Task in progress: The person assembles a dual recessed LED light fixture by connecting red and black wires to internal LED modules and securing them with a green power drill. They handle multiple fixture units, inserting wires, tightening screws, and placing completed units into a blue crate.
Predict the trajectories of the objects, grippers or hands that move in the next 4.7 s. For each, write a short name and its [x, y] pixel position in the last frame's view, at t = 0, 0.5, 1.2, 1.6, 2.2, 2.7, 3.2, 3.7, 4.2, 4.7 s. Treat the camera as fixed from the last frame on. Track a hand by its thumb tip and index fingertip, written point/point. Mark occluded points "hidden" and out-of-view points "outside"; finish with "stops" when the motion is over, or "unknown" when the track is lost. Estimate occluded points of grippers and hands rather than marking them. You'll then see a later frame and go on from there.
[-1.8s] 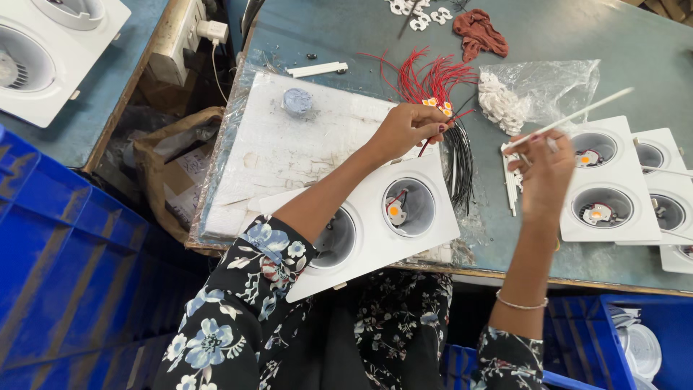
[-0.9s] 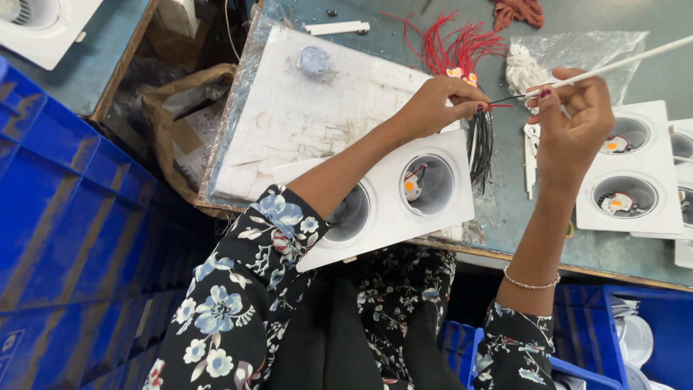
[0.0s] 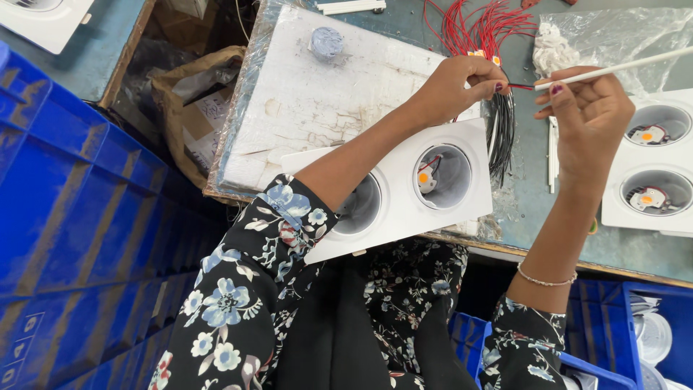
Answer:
thin white sleeve tube: [615, 68] [612, 84] [602, 100] [616, 94] [596, 88] [522, 76] [490, 101] [485, 109] [477, 98] [484, 106]
red and black wire pair: [513, 86] [511, 85] [510, 87] [514, 88] [504, 91] [503, 93] [501, 96] stops
left hand: [498, 87]/[503, 88] [497, 84]/[502, 85] [499, 89]/[507, 87] [498, 90]/[503, 90] [499, 92]/[493, 96] [495, 96]/[481, 131] [478, 147]/[457, 126] [450, 159]/[461, 113] [449, 157]/[459, 115] [445, 156]/[457, 112]
right hand: [556, 88]/[556, 80] [546, 87]/[548, 80] [544, 89]/[542, 85] [558, 88]/[553, 86] [527, 87]/[524, 83] [484, 99]/[471, 107] [475, 133]/[454, 130] [463, 138]/[454, 131] [466, 135]/[455, 129] [458, 152]/[451, 144]

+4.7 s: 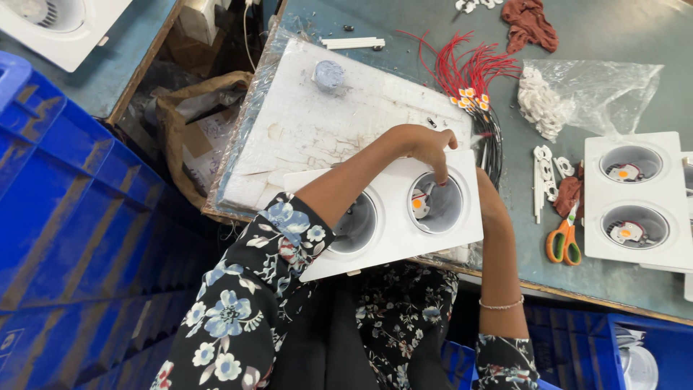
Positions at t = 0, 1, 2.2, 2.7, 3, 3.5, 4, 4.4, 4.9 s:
white dual recessed light fixture: [393, 211] [378, 208] [382, 207] [381, 209] [380, 210] [384, 211] [383, 211] [381, 211] [382, 206]
thin white sleeve tube: [474, 140] hidden hidden [466, 146] [466, 146] [466, 146] [466, 146] [466, 146] [457, 138]
left hand: [437, 184]/[449, 144] [410, 196]/[410, 181] [419, 183]/[417, 177] [415, 182]/[419, 180] [414, 183]/[419, 180] [418, 186]/[421, 182] [417, 184]/[420, 182] [430, 180]/[429, 179] [426, 136]/[414, 125]
right hand: [450, 181]/[443, 173] [443, 197]/[461, 175] [446, 206]/[446, 197] [436, 212]/[431, 199] [433, 214]/[432, 207] [436, 213]/[433, 213] [430, 208]/[433, 209] [431, 213]/[433, 201] [433, 132]/[443, 122]

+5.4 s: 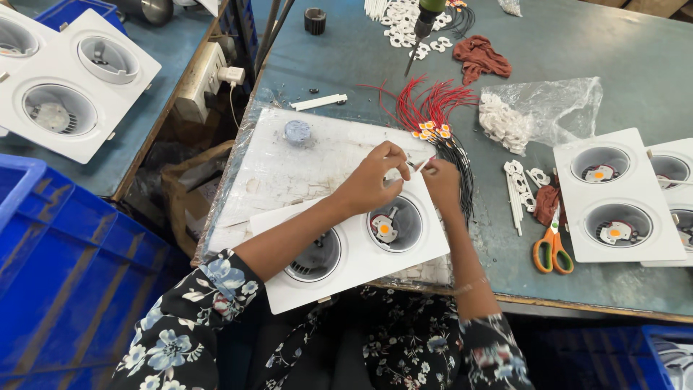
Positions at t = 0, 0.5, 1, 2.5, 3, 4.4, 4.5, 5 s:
green electric screwdriver: [427, 15] [427, 15] [427, 15] [527, 135] [517, 135] [511, 142] stops
small dark metal clip: [410, 165] [423, 191] [413, 198] hidden hidden hidden hidden hidden
left hand: [399, 184]/[404, 179] [410, 205]/[412, 192] [403, 204]/[403, 197] [388, 212]/[385, 215] stops
right hand: [414, 164]/[417, 163] [434, 198]/[431, 192] [422, 205]/[420, 200] [598, 161]/[520, 135] [568, 158]/[500, 132] [555, 175]/[496, 143] [556, 174]/[497, 144] [535, 178]/[485, 140]

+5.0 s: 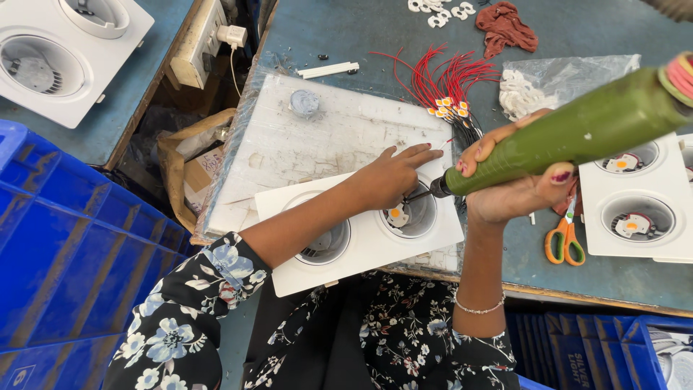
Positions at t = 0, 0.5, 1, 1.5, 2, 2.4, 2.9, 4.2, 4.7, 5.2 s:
green electric screwdriver: [568, 132] [591, 119] [586, 112] [563, 109] [552, 108] [538, 107] [517, 99] [528, 110] [521, 106] [547, 106]
left hand: [397, 197]/[397, 199] [391, 192]/[401, 198] [387, 197]/[385, 200] [389, 198]/[383, 203] [389, 197]/[384, 200] [389, 196]/[383, 199] [390, 196]/[381, 201] [390, 198]/[382, 203] [391, 191]/[386, 194] [393, 191]/[382, 199]
right hand: [578, 173]/[519, 125] [605, 156]/[538, 110] [600, 149]/[530, 108] [582, 147]/[517, 107] [566, 148]/[510, 102] [548, 143]/[497, 104] [530, 134]/[485, 100] [539, 141]/[492, 101] [540, 133]/[489, 98] [568, 138]/[511, 92]

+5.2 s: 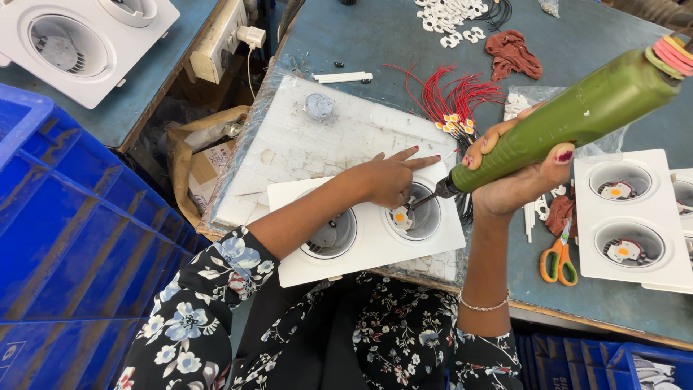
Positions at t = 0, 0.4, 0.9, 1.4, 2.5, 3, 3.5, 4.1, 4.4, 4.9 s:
green electric screwdriver: [563, 122] [559, 139] [565, 129] [592, 69] outside outside outside hidden hidden hidden
left hand: [398, 198]/[387, 205] [399, 200]/[390, 204] [396, 203]/[393, 208] [395, 200]/[409, 205] [400, 200]/[425, 205] stops
right hand: [575, 157]/[522, 111] [501, 146]/[516, 132] [500, 134]/[524, 119] [605, 25]/[610, 26] [360, 248]/[367, 240] [359, 242]/[368, 233] [355, 245]/[366, 235] [355, 271]/[369, 261] [323, 286]/[320, 274] [332, 288]/[331, 285]

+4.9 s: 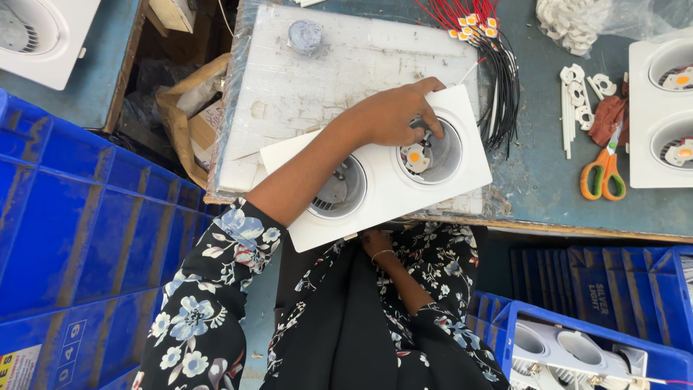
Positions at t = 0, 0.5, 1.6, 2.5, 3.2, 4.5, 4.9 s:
white dual recessed light fixture: [380, 166] [380, 164] [379, 165] [379, 165] [380, 165] [506, 141] [475, 143]
left hand: [416, 135]/[437, 138] [416, 133]/[438, 136] [418, 137]/[436, 137] [418, 136]/[435, 137] [416, 138]/[435, 140] [329, 227]/[334, 216] [276, 251]/[277, 247]
right hand: [356, 233]/[354, 230] [367, 231]/[361, 229] [362, 233]/[354, 233] [354, 235]/[350, 237] [416, 239]/[382, 226] [522, 186]/[533, 158] [488, 177]/[492, 158]

